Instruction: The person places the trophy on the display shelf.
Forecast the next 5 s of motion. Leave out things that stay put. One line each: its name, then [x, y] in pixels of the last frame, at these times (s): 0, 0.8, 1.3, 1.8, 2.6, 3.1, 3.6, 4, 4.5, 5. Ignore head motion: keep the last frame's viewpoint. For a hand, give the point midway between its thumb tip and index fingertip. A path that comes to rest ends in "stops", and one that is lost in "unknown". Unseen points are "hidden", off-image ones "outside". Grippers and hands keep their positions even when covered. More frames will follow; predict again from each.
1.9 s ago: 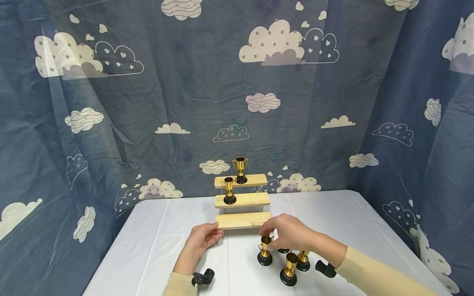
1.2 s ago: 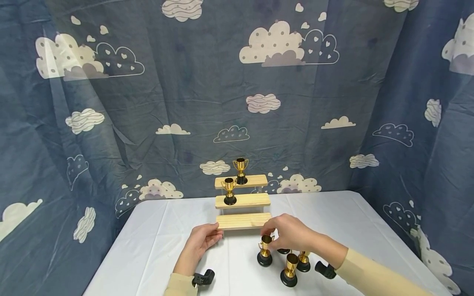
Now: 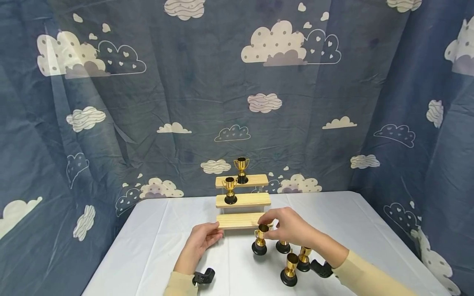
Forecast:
small gold trophy with black base: [261, 240] [260, 229] [260, 218] [262, 209] [260, 200] [259, 193] [256, 189] [255, 189] stops
right hand: [266, 229] [268, 219] [269, 208] [270, 201] [268, 190] [266, 184] [263, 179] [260, 178] stops

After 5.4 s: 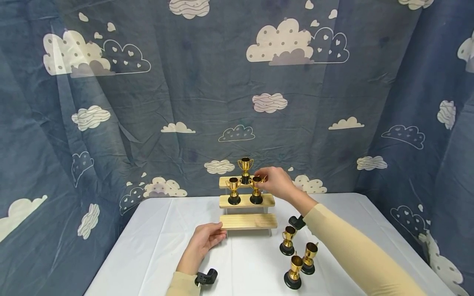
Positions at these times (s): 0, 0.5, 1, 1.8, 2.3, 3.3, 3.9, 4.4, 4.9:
right hand: [261, 180] [261, 181] [264, 177] [274, 180] [282, 188] [292, 217] [293, 227] [293, 231] [293, 234]

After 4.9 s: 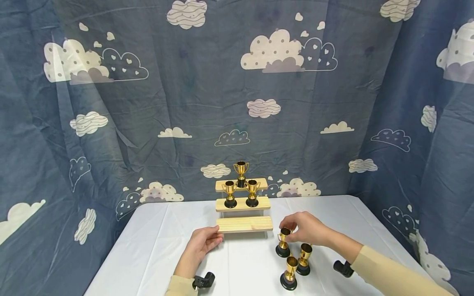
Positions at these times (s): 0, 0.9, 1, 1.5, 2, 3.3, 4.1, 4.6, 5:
small gold trophy with black base: [284, 243] [284, 243] [283, 242] [283, 242] [283, 242] [277, 236] [267, 234] [262, 231] [259, 229]
right hand: [288, 234] [288, 235] [288, 234] [287, 234] [286, 232] [283, 225] [274, 223] [269, 219] [266, 217]

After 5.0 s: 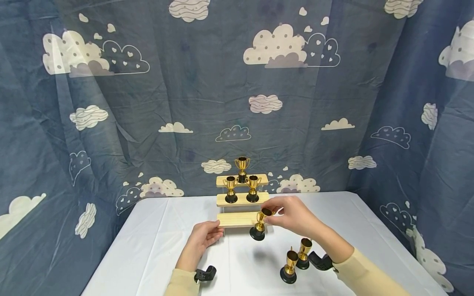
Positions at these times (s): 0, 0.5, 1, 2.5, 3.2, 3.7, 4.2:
small gold trophy with black base: [261, 224] [257, 219] [249, 212] [230, 212] stops
right hand: [268, 213] [264, 208] [256, 201] [235, 202] [231, 202] stops

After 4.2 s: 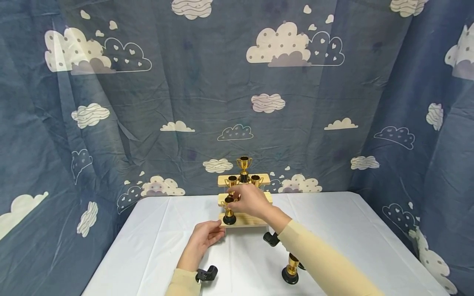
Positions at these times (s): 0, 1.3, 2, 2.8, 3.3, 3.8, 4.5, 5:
right hand: [234, 199] [256, 204] [276, 218] [290, 237] [293, 248] [293, 254] [299, 257] [297, 260]

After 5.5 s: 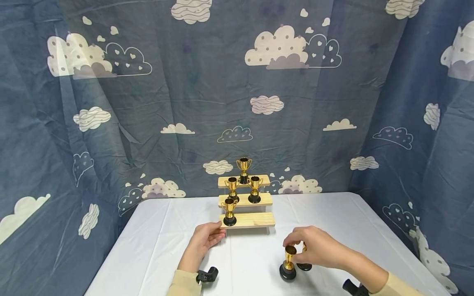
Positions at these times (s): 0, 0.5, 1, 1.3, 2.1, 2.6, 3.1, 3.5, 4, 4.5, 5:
small gold trophy with black base: [289, 263] [286, 260] [286, 257] [284, 254] [277, 246] [274, 239] [271, 230] [269, 225] [265, 220] [260, 216] [254, 211]
right hand: [292, 253] [290, 248] [290, 245] [289, 242] [284, 233] [281, 229] [278, 220] [275, 215] [271, 210] [267, 205] [260, 201]

